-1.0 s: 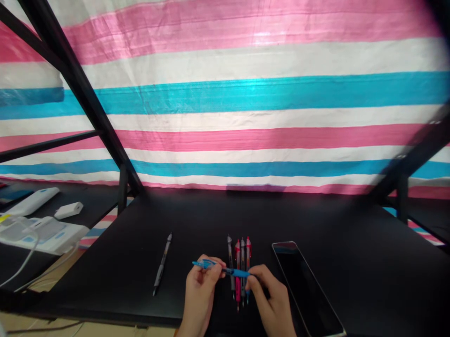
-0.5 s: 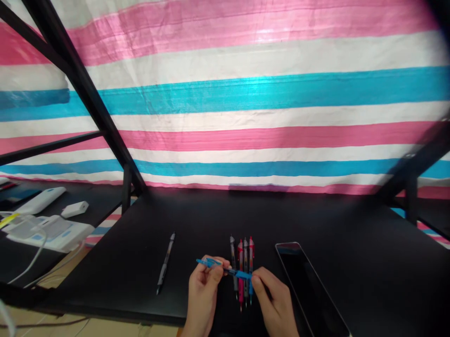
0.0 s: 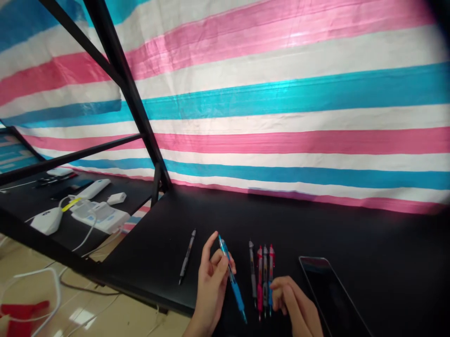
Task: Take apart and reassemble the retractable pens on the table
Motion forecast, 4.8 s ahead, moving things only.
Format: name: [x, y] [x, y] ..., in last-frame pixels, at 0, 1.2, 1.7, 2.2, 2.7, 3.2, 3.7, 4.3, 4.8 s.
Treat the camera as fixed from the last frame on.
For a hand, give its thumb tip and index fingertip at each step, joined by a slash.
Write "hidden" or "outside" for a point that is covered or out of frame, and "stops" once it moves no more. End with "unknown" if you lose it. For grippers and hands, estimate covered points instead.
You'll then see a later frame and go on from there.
blue retractable pen: [232, 276] [225, 269] [194, 250] [191, 258] [193, 253] stops
left hand: [226, 256]/[216, 234] [225, 246]/[218, 230] [199, 234]/[198, 220] [203, 240]/[206, 227] [250, 277]/[264, 284] [250, 268]/[267, 275] [246, 266]/[244, 260] [244, 265]/[240, 264] [244, 265]/[239, 262]
right hand: [283, 284]/[270, 294] [279, 282]/[270, 299] [276, 286]/[274, 307] unknown

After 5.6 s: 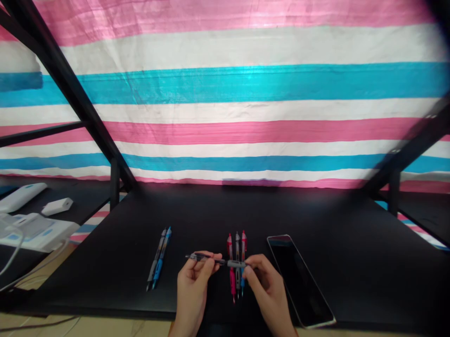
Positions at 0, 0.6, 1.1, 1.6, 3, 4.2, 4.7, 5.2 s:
grey retractable pen: [219, 261] [220, 261] [224, 261] [225, 262] [222, 266] [220, 262] [218, 264] [204, 269]
left hand: [213, 257]/[210, 256] [213, 257]/[210, 255] [207, 257]/[206, 255] [207, 258]/[206, 256] [218, 260]/[217, 261] [215, 258]/[213, 259] [211, 258]/[212, 255] [198, 251]/[187, 230]
right hand: [246, 264]/[243, 273] [245, 265]/[242, 272] [260, 263]/[257, 265] [263, 264]/[261, 266] [243, 271]/[243, 276] [243, 268]/[241, 263] [243, 268]/[241, 284] [253, 265]/[241, 276]

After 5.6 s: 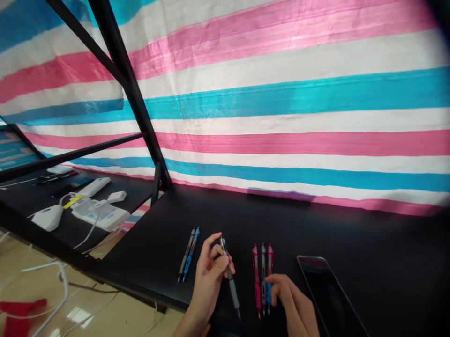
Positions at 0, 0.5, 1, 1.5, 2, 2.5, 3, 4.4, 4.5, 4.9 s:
grey retractable pen: [230, 275] [230, 279] [228, 274] [214, 258] [196, 254] stops
pink retractable pen: [257, 280] [257, 280] [257, 280] [257, 280] [257, 280] [256, 278] [247, 275] [244, 270] stops
left hand: [229, 253]/[220, 235] [232, 257]/[227, 241] [231, 256]/[229, 237] [220, 239]/[217, 226] [201, 241]/[207, 228] [245, 274]/[261, 268] [238, 266]/[253, 276] [245, 265]/[238, 262] stops
right hand: [281, 279]/[267, 291] [280, 279]/[268, 292] [277, 280]/[268, 295] [272, 282]/[268, 298] [270, 284]/[266, 295] [281, 279]/[274, 293] [278, 277]/[270, 287] [270, 279]/[268, 294] [272, 279]/[267, 288] [275, 278]/[272, 296]

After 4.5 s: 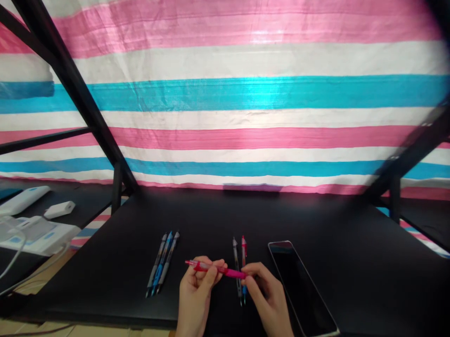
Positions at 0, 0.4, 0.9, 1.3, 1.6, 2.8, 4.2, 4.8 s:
right hand: [245, 274]/[241, 283] [247, 271]/[246, 290] [246, 273]/[243, 282] [244, 273]/[241, 284] [253, 273]/[250, 275] [256, 275]/[254, 279] [249, 274]/[245, 293] [242, 279]/[240, 280]

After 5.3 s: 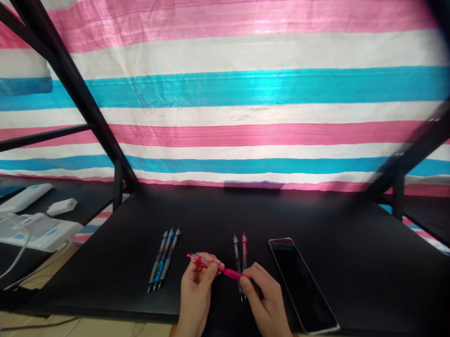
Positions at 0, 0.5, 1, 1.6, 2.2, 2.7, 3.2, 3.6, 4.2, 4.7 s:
pink retractable pen: [219, 268] [217, 269] [207, 279] [195, 269] [168, 251] [170, 262] [173, 259] stops
grey retractable pen: [238, 266] [238, 266] [238, 266] [238, 266] [238, 266] [238, 266] [238, 266] [234, 266] [227, 260] [224, 264]
left hand: [217, 262]/[212, 262] [211, 262]/[211, 251] [204, 256]/[197, 240] [195, 247]/[190, 230] [174, 231]/[171, 214] [185, 239]/[190, 225] [197, 250]/[205, 237] [229, 272]/[243, 275] [222, 263]/[242, 261] [213, 259]/[208, 247]
right hand: [243, 275]/[240, 290] [241, 278]/[242, 299] [255, 277]/[241, 281] [253, 276]/[241, 285] [251, 277]/[242, 289] [249, 277]/[243, 291] [256, 272]/[248, 285] [268, 267]/[258, 280] [249, 269]/[248, 290] [252, 268]/[250, 293]

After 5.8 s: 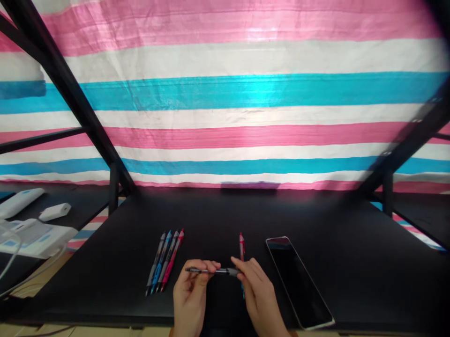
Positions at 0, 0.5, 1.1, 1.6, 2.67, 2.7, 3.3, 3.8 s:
left hand: [208, 271]/[206, 270] [209, 270]/[203, 271] [205, 266]/[200, 264] [204, 265]/[200, 263] [201, 264]/[197, 262] stops
right hand: [242, 273]/[230, 265] [244, 276]/[229, 272] [244, 269]/[242, 282] [246, 267]/[246, 286] [247, 269]/[246, 270] [249, 269]/[248, 270] [265, 267]/[264, 267] [260, 270]/[258, 270]

